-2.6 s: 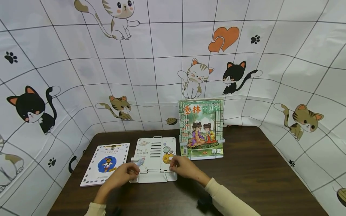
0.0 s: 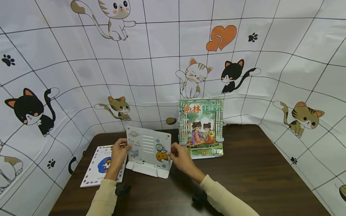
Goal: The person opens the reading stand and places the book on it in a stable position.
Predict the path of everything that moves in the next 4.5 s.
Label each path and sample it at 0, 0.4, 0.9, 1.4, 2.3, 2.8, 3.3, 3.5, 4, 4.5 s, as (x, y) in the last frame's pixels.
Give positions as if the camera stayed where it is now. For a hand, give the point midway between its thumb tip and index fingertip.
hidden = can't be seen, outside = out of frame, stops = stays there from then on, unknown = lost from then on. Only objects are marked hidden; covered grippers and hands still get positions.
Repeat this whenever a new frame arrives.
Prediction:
white folding reading stand with space cartoons: (149, 150) (145, 150) (140, 151) (139, 151) (140, 150) (139, 150) (139, 149) (140, 147) (142, 143) (148, 140)
left hand: (129, 142) (130, 137) (132, 132) (135, 128) (139, 148) (137, 148) (137, 147) (135, 146) (131, 142) (128, 135)
right hand: (167, 152) (158, 157) (144, 164) (139, 164) (137, 161) (162, 153) (168, 151) (167, 151) (165, 155) (158, 162)

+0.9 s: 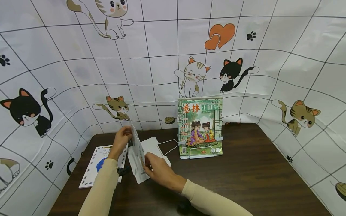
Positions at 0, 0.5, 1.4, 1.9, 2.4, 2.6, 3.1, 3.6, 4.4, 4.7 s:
white folding reading stand with space cartoons: (139, 151) (138, 151) (139, 151) (139, 150) (138, 149) (139, 147) (141, 143) (147, 140) (153, 140) (153, 140)
left hand: (131, 131) (134, 128) (138, 148) (136, 148) (136, 147) (134, 146) (130, 142) (127, 135) (130, 130) (130, 131)
right hand: (143, 164) (138, 164) (136, 161) (161, 153) (168, 150) (167, 151) (164, 155) (158, 162) (144, 165) (151, 155)

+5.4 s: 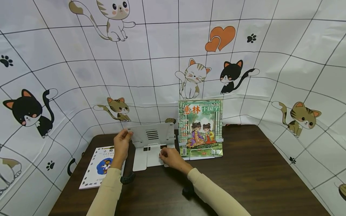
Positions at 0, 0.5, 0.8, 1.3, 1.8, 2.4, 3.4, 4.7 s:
white folding reading stand with space cartoons: (153, 141) (153, 143) (153, 145) (153, 145) (153, 145) (151, 146) (151, 151) (150, 154)
left hand: (130, 132) (130, 136) (131, 139) (131, 140) (130, 140) (129, 143) (153, 162) (150, 130)
right hand: (158, 156) (159, 156) (159, 156) (160, 153) (173, 131) (167, 131) (153, 123) (148, 169)

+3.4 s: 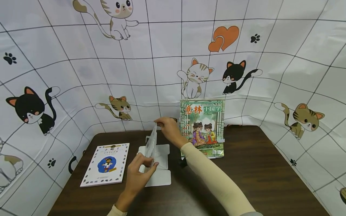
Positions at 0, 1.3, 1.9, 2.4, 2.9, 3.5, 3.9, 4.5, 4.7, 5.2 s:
white folding reading stand with space cartoons: (152, 150) (147, 153) (148, 152) (152, 149) (153, 140) (153, 140) (151, 142) stops
left hand: (154, 161) (151, 130) (147, 129) (137, 129) (133, 133) (132, 133) (119, 141) (93, 161) stops
right hand: (155, 122) (149, 169) (154, 164) (167, 146) (171, 128) (171, 126) (153, 144) (128, 163) stops

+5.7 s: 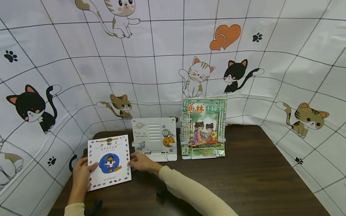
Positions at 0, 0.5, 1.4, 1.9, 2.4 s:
white picture book with blue circle: (109, 162) (116, 147) (151, 124) (151, 129) (153, 138)
left hand: (95, 158) (100, 143) (136, 122) (137, 127) (136, 133)
right hand: (127, 160) (135, 147) (167, 125) (168, 131) (169, 135)

